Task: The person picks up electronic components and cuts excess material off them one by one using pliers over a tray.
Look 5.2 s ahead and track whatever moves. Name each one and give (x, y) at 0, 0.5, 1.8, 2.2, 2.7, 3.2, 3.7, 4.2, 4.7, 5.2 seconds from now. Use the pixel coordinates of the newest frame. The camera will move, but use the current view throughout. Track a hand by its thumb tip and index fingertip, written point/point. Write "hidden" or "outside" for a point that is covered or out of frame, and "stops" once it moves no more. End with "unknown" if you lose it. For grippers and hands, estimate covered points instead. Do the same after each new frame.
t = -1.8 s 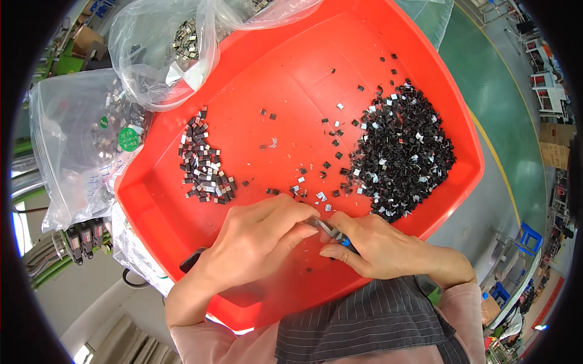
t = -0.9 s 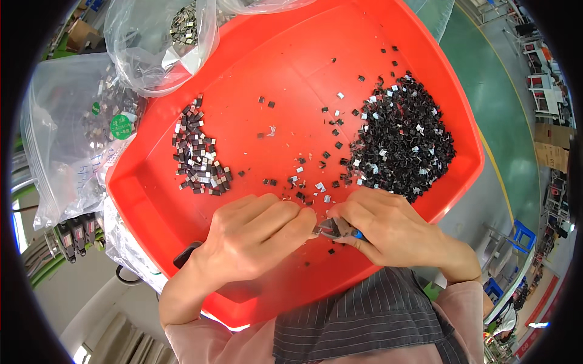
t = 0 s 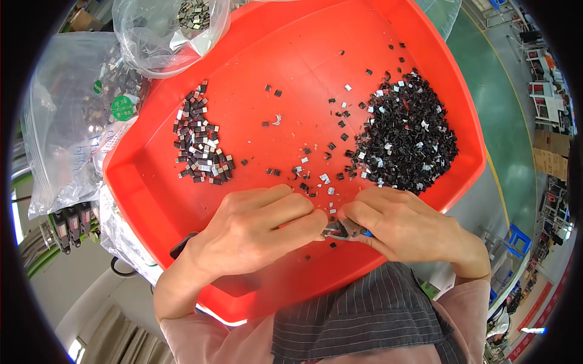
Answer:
left hand: (308, 236)/(310, 219) (309, 236)/(312, 228) (315, 238)/(314, 229) (314, 238)/(311, 231) (313, 239)/(311, 231) (306, 243)/(300, 243) (315, 231)/(310, 220) (320, 211)/(341, 210) (317, 222)/(336, 202) (318, 222)/(336, 199)
right hand: (357, 232)/(354, 218) (363, 227)/(360, 220) (360, 243)/(363, 225) (368, 239)/(365, 222) (371, 231)/(365, 221) (383, 230)/(378, 223) (361, 249)/(376, 230) (370, 229)/(370, 220) (365, 221)/(357, 205) (369, 223)/(357, 202)

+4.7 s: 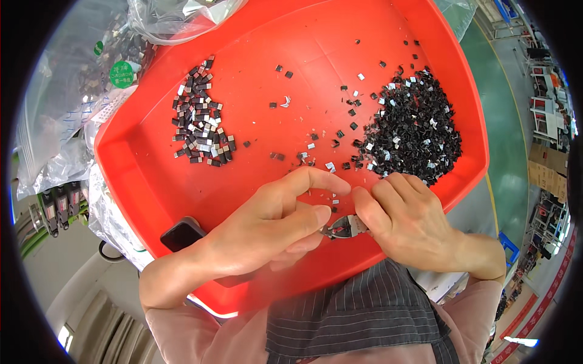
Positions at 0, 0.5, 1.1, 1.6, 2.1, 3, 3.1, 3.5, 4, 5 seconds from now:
cutting pliers with blue and black handles: (361, 225) (362, 225) (361, 223) (362, 234) (356, 220) (360, 199) (360, 195) (355, 193) (351, 200) (382, 189)
small black and silver connector: (324, 230) (327, 229) (327, 227) (328, 232) (322, 222) (315, 180) (318, 186) (312, 192) (316, 193) (321, 179)
left hand: (326, 211)/(344, 192) (326, 211)/(343, 189) (327, 211)/(345, 197) (325, 208)/(347, 193) (318, 198)/(344, 188) (308, 199)/(316, 158) (307, 199)/(313, 160) (309, 203)/(309, 171) (303, 202)/(310, 174) (309, 185)/(322, 165)
right hand: (370, 214)/(363, 197) (373, 216)/(364, 194) (375, 215)/(365, 197) (361, 230)/(367, 222) (358, 218)/(361, 212) (348, 207)/(351, 182) (353, 202)/(352, 172) (360, 193)/(353, 167) (354, 207)/(354, 192) (363, 194)/(373, 177)

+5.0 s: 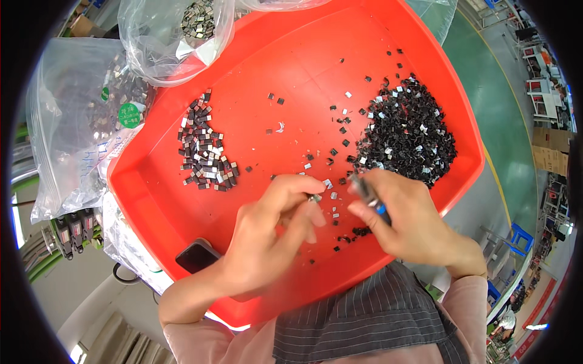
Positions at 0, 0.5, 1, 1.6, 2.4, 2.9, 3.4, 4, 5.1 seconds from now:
cutting pliers with blue and black handles: (373, 201) (484, 226) (405, 219) (340, 211) (346, 211) (348, 210) (347, 214) (354, 205) (341, 218)
small black and silver connector: hidden hidden hidden (311, 193) (323, 194) (325, 194) (320, 196) (313, 195) (314, 197)
left hand: (304, 204)/(315, 185) (279, 164)/(287, 148) (229, 172)/(220, 166) (293, 204)/(290, 190) (312, 205)/(313, 189) (314, 205)/(316, 189) (314, 207)/(326, 167) (308, 202)/(314, 177) (304, 203)/(306, 188)
right hand: (356, 207)/(364, 191) (465, 249)/(445, 245) outside/(476, 359) (316, 225)/(321, 198) (321, 224)/(325, 195) (322, 221)/(328, 194) (320, 222)/(332, 200) (325, 220)/(330, 202) (320, 229)/(323, 209)

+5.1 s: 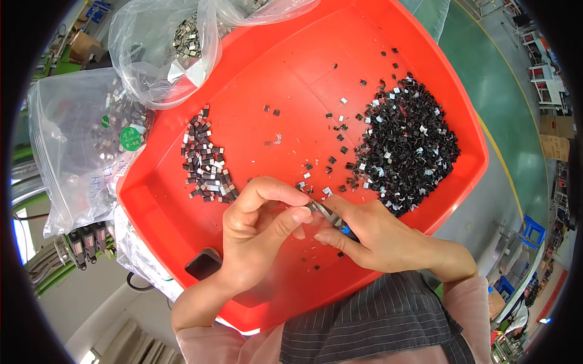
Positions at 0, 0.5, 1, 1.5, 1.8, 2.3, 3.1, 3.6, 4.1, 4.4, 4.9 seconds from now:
cutting pliers with blue and black handles: (341, 225) (342, 223) (343, 223) (346, 225) (347, 230) (352, 227) (354, 209) (345, 212) (346, 237) stops
small black and silver connector: (311, 207) (314, 205) (314, 205) (319, 209) (318, 218) (325, 215) (310, 206) (307, 212) (308, 221) (314, 226) (315, 219)
left hand: (301, 213)/(302, 199) (301, 212)/(307, 204) (306, 210)/(308, 198) (307, 213)/(308, 203) (307, 223)/(309, 213) (311, 222)/(309, 210) (304, 218)/(313, 188) (303, 219)/(305, 192) (299, 226)/(318, 205) (305, 229)/(324, 211) (308, 230)/(310, 219)
right hand: (319, 236)/(324, 217) (321, 237)/(331, 217) (321, 237)/(332, 212) (322, 246)/(332, 224) (328, 245)/(335, 222) (330, 248)/(334, 225) (336, 217)/(337, 193) (345, 215)/(337, 193) (328, 254)/(322, 235) (328, 255)/(318, 228) (328, 249)/(332, 231)

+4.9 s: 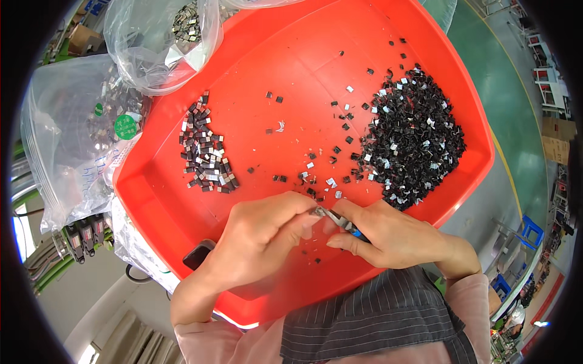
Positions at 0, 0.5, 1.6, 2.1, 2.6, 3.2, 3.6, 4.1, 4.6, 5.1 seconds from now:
cutting pliers with blue and black handles: (351, 228) (357, 229) (388, 218) (395, 215) (341, 208) (347, 207) (348, 208) (351, 208) (346, 214) (342, 216)
small black and silver connector: (318, 212) (330, 219) hidden hidden hidden hidden hidden hidden hidden hidden
small black and silver connector: hidden hidden hidden hidden (294, 183) (316, 194) (318, 194) (316, 197) (302, 191) (306, 197)
left hand: (311, 223)/(313, 211) (307, 212)/(321, 190) (160, 30)/(206, 43) (222, 140)/(221, 135) (274, 182)/(280, 170) (301, 206)/(304, 185) (303, 206)/(306, 190) (309, 212)/(305, 185) (284, 188)/(292, 182) (291, 197)/(293, 188)
right hand: (331, 243)/(335, 224) (341, 250)/(338, 244) (369, 225)/(367, 202) (372, 225)/(368, 204) (326, 227)/(326, 197) (326, 226)/(328, 186) (328, 225)/(326, 186) (325, 224)/(336, 202) (324, 229)/(328, 205) (323, 234)/(325, 205)

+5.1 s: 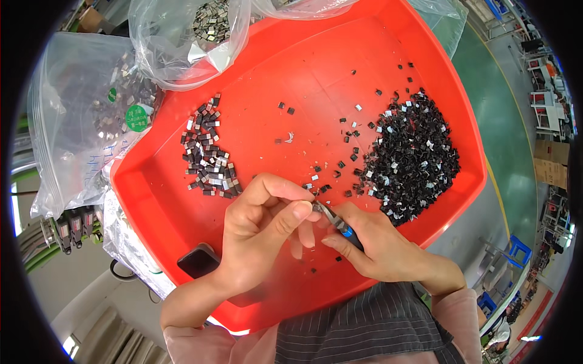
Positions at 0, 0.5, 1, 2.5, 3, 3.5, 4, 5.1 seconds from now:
cutting pliers with blue and black handles: (343, 227) (344, 226) (350, 231) (375, 190) (366, 201) (344, 217) stops
small black and silver connector: (316, 207) (319, 203) (324, 212) (307, 190) (322, 208) (312, 209) (303, 204) (308, 216)
left hand: (301, 207)/(303, 198) (306, 204)/(309, 196) (316, 216)/(314, 205) (287, 199)/(295, 189) (308, 222)/(312, 208) (298, 214)/(299, 197) (296, 216)/(306, 195) (301, 225)/(307, 204)
right hand: (325, 244)/(328, 217) (324, 244)/(333, 220) (331, 251)/(332, 233) (365, 208)/(346, 209) (354, 224)/(342, 218) (335, 227)/(338, 201) (340, 229)/(340, 195) (350, 226)/(341, 203)

